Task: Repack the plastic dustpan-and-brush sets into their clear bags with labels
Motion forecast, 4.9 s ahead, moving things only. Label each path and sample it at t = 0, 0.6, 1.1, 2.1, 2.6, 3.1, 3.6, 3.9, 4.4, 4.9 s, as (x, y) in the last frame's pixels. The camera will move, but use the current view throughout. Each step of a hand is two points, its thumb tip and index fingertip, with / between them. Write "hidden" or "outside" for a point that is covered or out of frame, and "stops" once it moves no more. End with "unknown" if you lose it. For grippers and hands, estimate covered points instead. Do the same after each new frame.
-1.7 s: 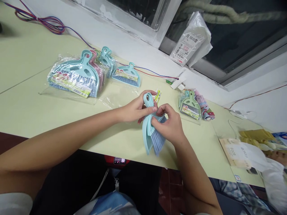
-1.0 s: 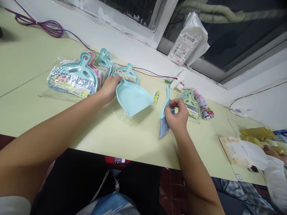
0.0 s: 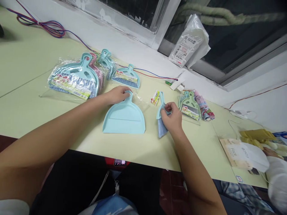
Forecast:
small blue hand brush: (161, 116) (154, 121) (155, 120) (155, 120) (155, 120) (155, 120) (155, 120) (154, 120) (154, 122) (161, 116)
left hand: (130, 96)/(132, 95) (129, 95)/(131, 92) (130, 83)/(124, 83) (133, 89)/(129, 89) (133, 91)/(133, 83) (129, 86)/(130, 82) (129, 83)/(134, 81) (129, 84)/(133, 87) (129, 87)/(133, 89) (130, 91)/(126, 91)
right hand: (163, 110)/(165, 109) (155, 115)/(156, 113) (155, 114)/(156, 114) (165, 113)/(159, 113) (169, 106)/(163, 102) (162, 108)/(157, 105) (158, 110)/(156, 107) (156, 113)/(155, 113) (155, 117)/(156, 113) (163, 111)/(165, 108)

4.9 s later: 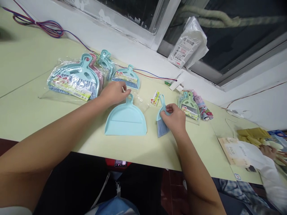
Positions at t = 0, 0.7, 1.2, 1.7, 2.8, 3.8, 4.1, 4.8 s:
light blue dustpan: (126, 118) (138, 115) (146, 120) (148, 121) (148, 124) (146, 125) (146, 121) (136, 89)
small blue hand brush: (161, 116) (157, 119) (149, 121) (150, 122) (149, 124) (147, 126) (146, 120) (135, 89)
left hand: (130, 92)/(127, 92) (132, 94)/(132, 96) (138, 103)/(139, 101) (135, 107)/(141, 106) (144, 108)/(143, 107) (142, 109)/(144, 106) (140, 105)/(141, 101) (120, 81)/(119, 78)
right hand: (164, 112)/(166, 109) (160, 113)/(161, 108) (149, 117)/(149, 114) (149, 120)/(148, 116) (146, 118)/(146, 114) (145, 118)/(144, 114) (151, 113)/(150, 109) (148, 106)/(148, 100)

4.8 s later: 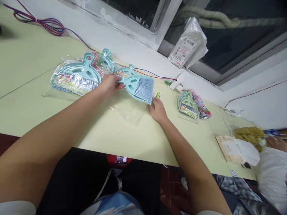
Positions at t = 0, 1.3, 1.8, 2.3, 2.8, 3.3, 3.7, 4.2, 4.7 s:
light blue dustpan: (139, 88) (143, 95) (143, 97) (146, 103) (147, 107) stops
small blue hand brush: (137, 87) (142, 94) (142, 96) (145, 101) (145, 106) stops
colorful paper label: (157, 96) (166, 104) (169, 105) (154, 105) (151, 107) (152, 108) (154, 108) stops
left hand: (122, 80)/(122, 76) (128, 83)/(127, 81) (129, 84)/(128, 82) (134, 91)/(134, 89) (139, 98)/(138, 95) (135, 98)/(136, 94) (132, 98)/(135, 97) stops
right hand: (149, 104)/(149, 99) (166, 110)/(166, 106) (169, 100)/(170, 98) (154, 105)/(153, 103) (150, 107)/(148, 104) (153, 107)/(152, 104) (156, 107)/(154, 105) stops

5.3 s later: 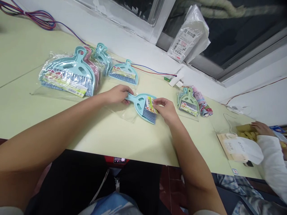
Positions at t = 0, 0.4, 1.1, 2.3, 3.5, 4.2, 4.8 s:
light blue dustpan: (145, 107) (145, 107) (144, 107) (144, 107) (147, 111) (150, 117) (154, 116)
small blue hand brush: (144, 106) (143, 106) (143, 106) (143, 106) (145, 110) (150, 114) (154, 113)
colorful paper label: (151, 105) (149, 108) (148, 108) (146, 111) (149, 115) (153, 124) (157, 122)
left hand: (128, 98)/(134, 96) (128, 99)/(134, 96) (128, 99)/(134, 97) (128, 99)/(134, 98) (134, 101)/(138, 99) (135, 102)/(140, 100) (133, 95)/(129, 93)
right hand: (152, 105)/(153, 102) (150, 106)/(150, 104) (153, 108)/(149, 105) (149, 106)/(145, 101) (147, 106)/(142, 104) (146, 111)/(143, 106) (153, 108)/(150, 103)

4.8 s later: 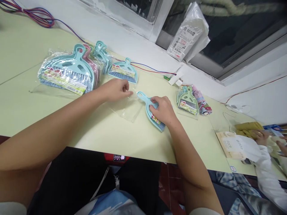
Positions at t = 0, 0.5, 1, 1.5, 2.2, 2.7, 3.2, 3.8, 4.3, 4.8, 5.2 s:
light blue dustpan: (153, 114) (153, 115) (150, 116) (150, 116) (149, 117) (149, 117) (149, 117) (149, 116) (148, 116) (147, 116) (146, 114)
small blue hand brush: (153, 112) (152, 112) (149, 113) (149, 114) (149, 114) (149, 115) (148, 114) (148, 114) (147, 113) stops
colorful paper label: (156, 120) (156, 120) (152, 121) (151, 123) (151, 123) (150, 123) (150, 123) (150, 123) (150, 122) (148, 122) (148, 121)
left hand: (132, 94)/(129, 91) (130, 106)/(126, 103) (135, 110)/(132, 111) (133, 103)/(131, 104) (133, 97)/(133, 95) (140, 102)/(144, 101) (124, 91)/(124, 93) (126, 90)/(128, 87) (132, 96)/(132, 90) stops
right hand: (152, 106)/(149, 102) (151, 106)/(149, 103) (148, 107)/(146, 103) (148, 108)/(146, 104) (146, 110)/(144, 106) (147, 109)/(144, 105) (146, 109)/(143, 105) (146, 109)/(145, 106) (146, 109)/(144, 101) (144, 109)/(143, 102) (144, 108)/(141, 105)

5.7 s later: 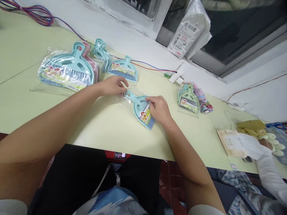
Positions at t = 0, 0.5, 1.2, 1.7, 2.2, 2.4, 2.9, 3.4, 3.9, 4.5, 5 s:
light blue dustpan: (144, 110) (146, 110) (146, 110) (146, 103) (145, 96) (146, 95) (145, 94) stops
small blue hand brush: (143, 108) (145, 108) (145, 108) (145, 102) (144, 95) (144, 94) (144, 93) stops
colorful paper label: (146, 114) (148, 111) (148, 112) (148, 104) (148, 96) (147, 95) stops
clear plastic bag: (133, 104) (137, 105) (138, 105) (138, 100) (137, 93) stops
left hand: (128, 93)/(129, 88) (127, 92)/(128, 89) (128, 91)/(129, 89) (127, 86)/(125, 85) (124, 82)/(122, 80) (124, 81)/(121, 77) (123, 81)/(122, 79) (123, 82)/(121, 81) (123, 81)/(122, 80) stops
right hand: (153, 103)/(144, 100) (164, 94)/(160, 92) (159, 96)/(155, 101) (162, 94)/(160, 97) (161, 95)/(159, 95) (158, 95)/(156, 94) stops

